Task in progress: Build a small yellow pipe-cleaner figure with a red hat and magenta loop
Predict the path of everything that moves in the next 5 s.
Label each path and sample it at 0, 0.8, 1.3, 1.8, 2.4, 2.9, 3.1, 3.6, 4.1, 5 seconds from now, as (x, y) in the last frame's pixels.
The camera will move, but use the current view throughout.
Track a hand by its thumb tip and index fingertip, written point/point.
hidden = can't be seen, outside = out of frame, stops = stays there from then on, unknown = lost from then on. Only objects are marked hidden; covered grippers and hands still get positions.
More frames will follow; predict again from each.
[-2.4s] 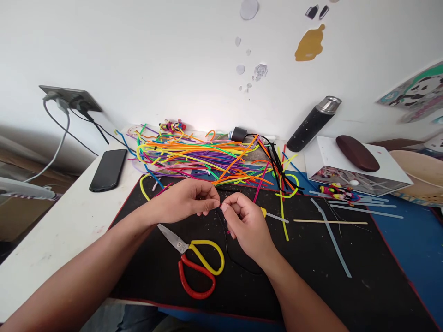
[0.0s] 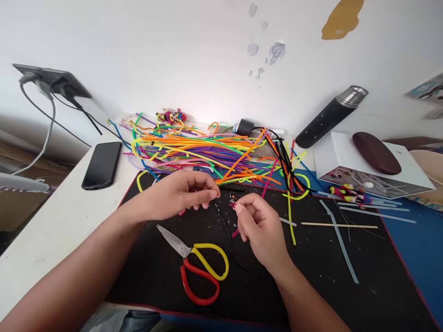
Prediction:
small magenta pipe-cleaner piece: (234, 207) (228, 209) (228, 209) (224, 209) (227, 211) (228, 208) (229, 208) (226, 207) (223, 211) (209, 192)
left hand: (224, 196)/(216, 201) (230, 211)/(224, 214) (229, 211)/(221, 214) (228, 208)/(223, 211) (229, 216)/(222, 216) (231, 211)/(226, 209) (233, 210)/(224, 210) (233, 208)/(222, 209) (225, 214)/(216, 215) (218, 194)/(206, 196)
right hand: (235, 203)/(237, 213) (231, 208)/(232, 217) (229, 208)/(232, 216) (228, 210)/(229, 218) (228, 210)/(228, 217) (227, 209)/(226, 213) (228, 209)/(226, 214) (228, 210)/(228, 217) (225, 212)/(226, 217) (195, 284)/(194, 262)

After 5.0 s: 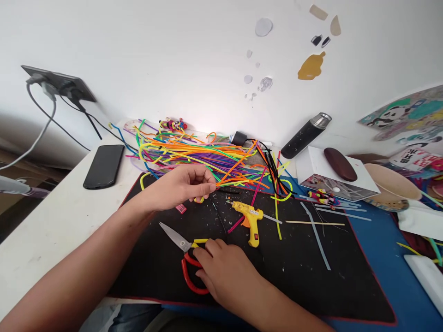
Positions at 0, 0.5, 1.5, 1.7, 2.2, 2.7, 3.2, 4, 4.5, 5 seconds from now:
scissors with red and yellow handles: (190, 252) (188, 261) (192, 261) (194, 253) (215, 220) (213, 190) (218, 199) (224, 209) stops
small magenta pipe-cleaner piece: (215, 188) (212, 183) (209, 178) (209, 176) (202, 164) (204, 162) (209, 169) (205, 166) (211, 176) (210, 178)
left hand: (223, 189)/(212, 192) (218, 184)/(207, 187) (213, 181)/(204, 183) (214, 177)/(205, 180) (207, 161)/(200, 169) (208, 160)/(203, 167) (218, 168)/(209, 174) (212, 165)/(202, 172) (215, 179)/(207, 183) (213, 183)/(206, 184)
right hand: (195, 277)/(194, 256) (204, 265)/(192, 259) (194, 284)/(192, 270) (191, 279)/(194, 263) (209, 245)/(210, 232) (211, 202)/(210, 198) (218, 203)/(202, 196) (223, 206)/(202, 205) (218, 199)/(206, 206) (213, 203)/(206, 210)

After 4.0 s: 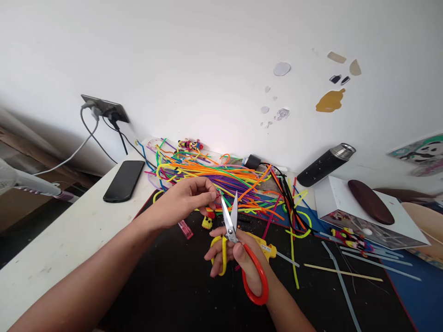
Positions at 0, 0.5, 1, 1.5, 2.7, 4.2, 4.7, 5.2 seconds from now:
small magenta pipe-cleaner piece: (218, 196) (222, 205) (221, 207) (222, 208) (223, 206) (223, 207) (224, 206) (223, 203)
left hand: (225, 195)/(214, 200) (227, 210)/(217, 212) (224, 212)/(217, 212) (226, 211)/(217, 212) (226, 210)/(219, 212) (228, 211)/(220, 213) (230, 211)/(221, 213) (230, 203)/(220, 206)
right hand: (233, 243)/(210, 235) (228, 232)/(214, 236) (222, 236)/(214, 241) (221, 235)/(215, 243) (220, 235)/(218, 246) (219, 239)/(220, 249) (219, 239)/(220, 251) (214, 244)/(214, 254)

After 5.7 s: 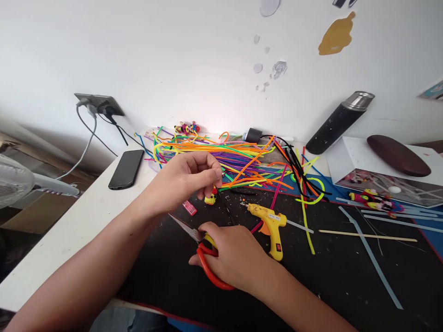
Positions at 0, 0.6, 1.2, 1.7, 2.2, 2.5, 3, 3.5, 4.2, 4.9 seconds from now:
small magenta pipe-cleaner piece: (221, 173) (216, 186) (209, 201) (213, 209) (214, 213) (213, 213) (213, 213) (213, 214) (213, 208) (216, 210)
left hand: (224, 174)/(217, 180) (223, 189)/(212, 191) (214, 203)/(207, 207) (215, 212)/(210, 215) (216, 214)/(211, 218) (215, 218)/(212, 219) (212, 218)/(211, 220) (212, 219)/(210, 218) (213, 212)/(210, 213) (221, 212)/(214, 215)
right hand: (190, 258)/(200, 235) (195, 261)/(197, 244) (223, 205)/(223, 205) (219, 212)/(218, 211) (218, 215)/(216, 214) (218, 215)/(216, 219) (219, 215)/(216, 220) (217, 216)/(216, 218) (216, 209)/(215, 213) (215, 209)/(219, 217)

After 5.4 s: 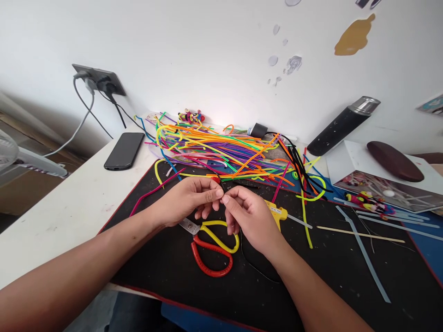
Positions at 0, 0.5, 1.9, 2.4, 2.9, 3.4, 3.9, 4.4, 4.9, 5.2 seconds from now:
left hand: (231, 191)/(218, 203) (232, 192)/(216, 206) (223, 199)/(221, 197) (221, 199)/(221, 200) (221, 199)/(219, 204) (223, 197)/(216, 200) stops
right hand: (221, 194)/(223, 206) (221, 197)/(225, 201) (224, 191)/(230, 200) (223, 194)/(228, 203) (223, 196)/(227, 203) (224, 190)/(224, 200) (223, 191)/(225, 201) (223, 193)/(228, 201) stops

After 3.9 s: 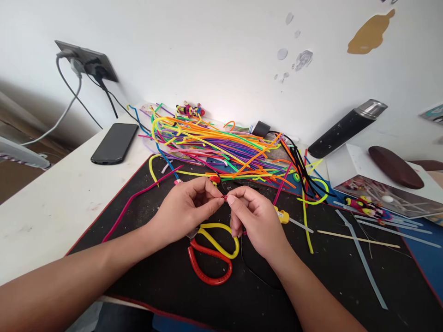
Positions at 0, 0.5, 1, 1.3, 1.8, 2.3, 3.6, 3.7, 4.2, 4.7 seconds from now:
left hand: (226, 200)/(218, 203) (229, 201)/(224, 203) (230, 201)/(226, 203) (227, 201)/(225, 203) (226, 200)/(225, 203) (226, 202)/(227, 199) (226, 207)/(222, 210) (226, 206)/(224, 208) (234, 204)/(226, 203) (233, 202)/(222, 204)

